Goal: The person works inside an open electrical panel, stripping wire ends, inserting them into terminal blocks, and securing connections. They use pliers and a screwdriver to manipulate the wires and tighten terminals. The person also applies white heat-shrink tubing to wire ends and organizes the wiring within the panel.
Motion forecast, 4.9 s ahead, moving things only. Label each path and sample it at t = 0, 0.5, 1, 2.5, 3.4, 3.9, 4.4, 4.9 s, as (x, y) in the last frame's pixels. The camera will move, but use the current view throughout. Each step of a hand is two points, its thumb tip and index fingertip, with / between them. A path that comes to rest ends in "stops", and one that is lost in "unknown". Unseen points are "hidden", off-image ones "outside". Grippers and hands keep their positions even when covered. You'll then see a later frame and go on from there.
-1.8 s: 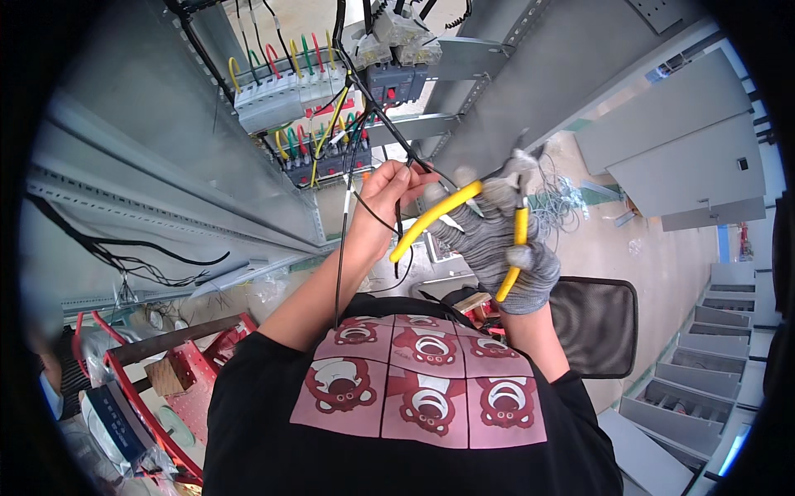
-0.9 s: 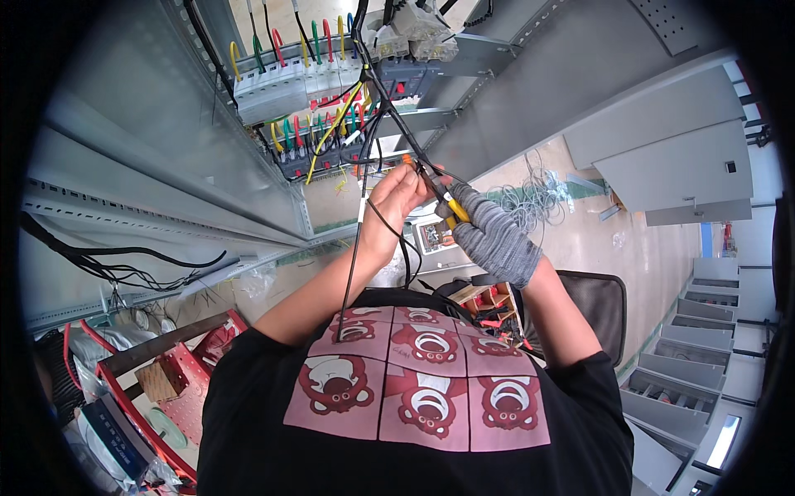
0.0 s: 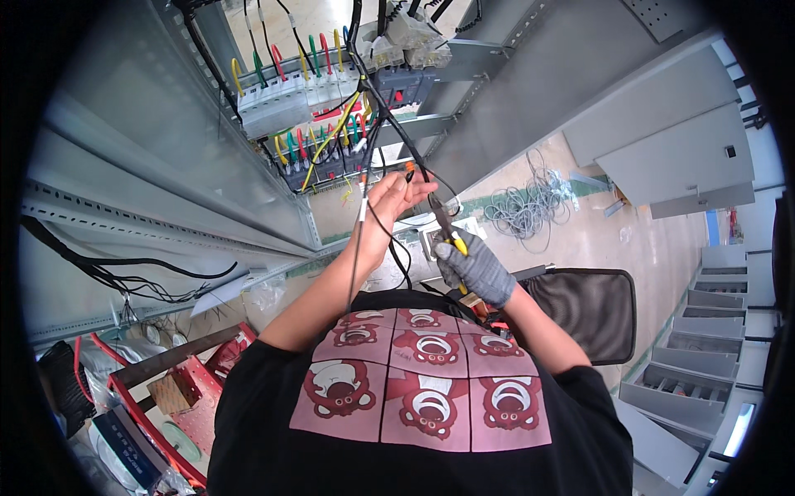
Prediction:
yellow-handled pliers: (451, 234) (439, 146) (430, 137) (479, 115) (482, 97) (469, 60) (459, 41) (450, 42)
black wire bundle: (397, 126) (392, 118) (388, 117) (443, 85) (438, 81) (419, 57) (412, 48) (411, 51)
short piece of black spiral wrap: (396, 258) (383, 238) hidden (420, 144) (425, 152) hidden hidden hidden
left hand: (401, 177)/(424, 182) (390, 173)/(403, 188) (316, 173)/(320, 167) (435, 92)/(447, 93) (434, 94)/(445, 90) (391, 54)/(391, 40) (388, 55)/(375, 44) (376, 60)/(368, 49)
right hand: (433, 247)/(435, 249) (413, 166)/(421, 164) (409, 158)/(413, 153) (467, 123)/(482, 111) (457, 102)/(463, 107) (447, 65)/(458, 67) (444, 44)/(459, 43) (436, 50)/(449, 52)

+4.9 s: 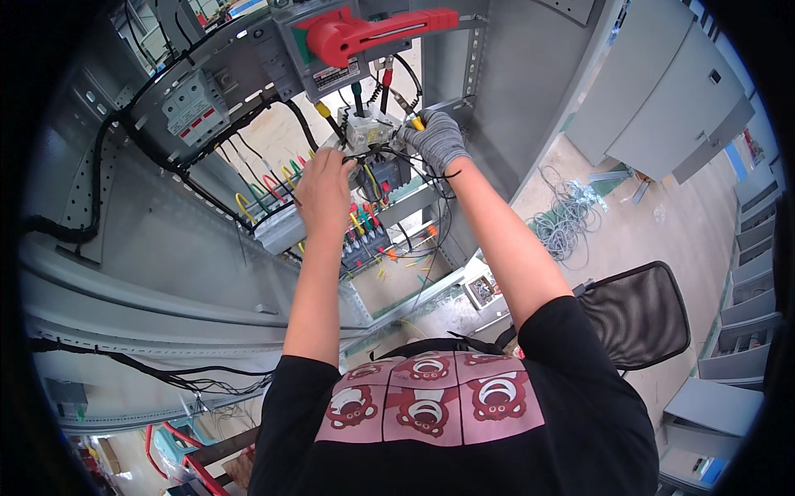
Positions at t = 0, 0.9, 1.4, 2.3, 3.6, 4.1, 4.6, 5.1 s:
yellow-handled pliers: (412, 118) (424, 143) (506, 250) (564, 388) hidden hidden hidden hidden
black wire bundle: (375, 150) (373, 173) (405, 164) stops
short piece of black spiral wrap: hidden (293, 196) (379, 273) (381, 356) (305, 422) outside (340, 480) (373, 392)
left hand: (351, 166)/(341, 159) (352, 184)/(345, 170) (421, 272)/(434, 266) (516, 332)/(516, 337) (351, 469)/(340, 464) outside outside (413, 467)/(409, 465)
right hand: (402, 132)/(416, 127) (409, 160)/(420, 154) (490, 258)/(486, 250) (555, 392)/(564, 393) (497, 318)/(495, 311) (416, 381)/(415, 375) (437, 353)/(437, 350) (395, 440)/(387, 439)

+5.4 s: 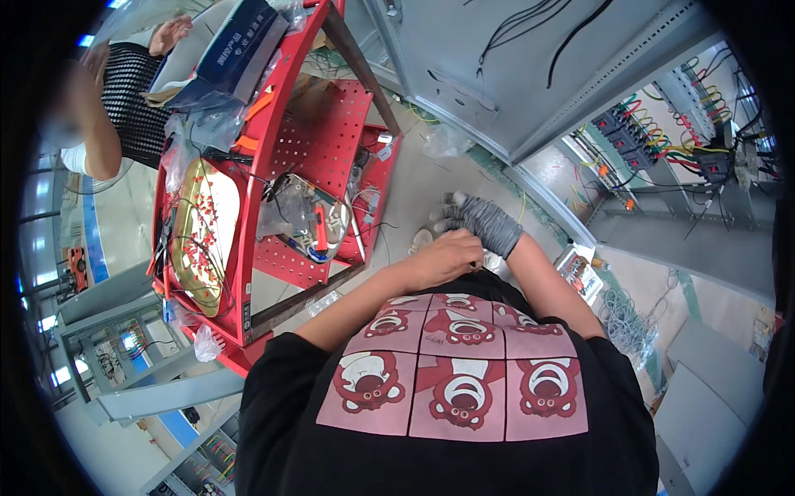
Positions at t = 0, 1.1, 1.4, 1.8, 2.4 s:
short piece of black spiral wrap: (468, 190) (495, 191) stops
left hand: (467, 268)/(476, 265) (388, 289)/(386, 280) (375, 280)/(370, 264) (346, 290)/(342, 264) (415, 203)/(437, 154)
right hand: (455, 199)/(442, 204) (502, 244)/(502, 242) (516, 241)/(517, 239) (526, 257)/(527, 259) (524, 262)/(524, 264)

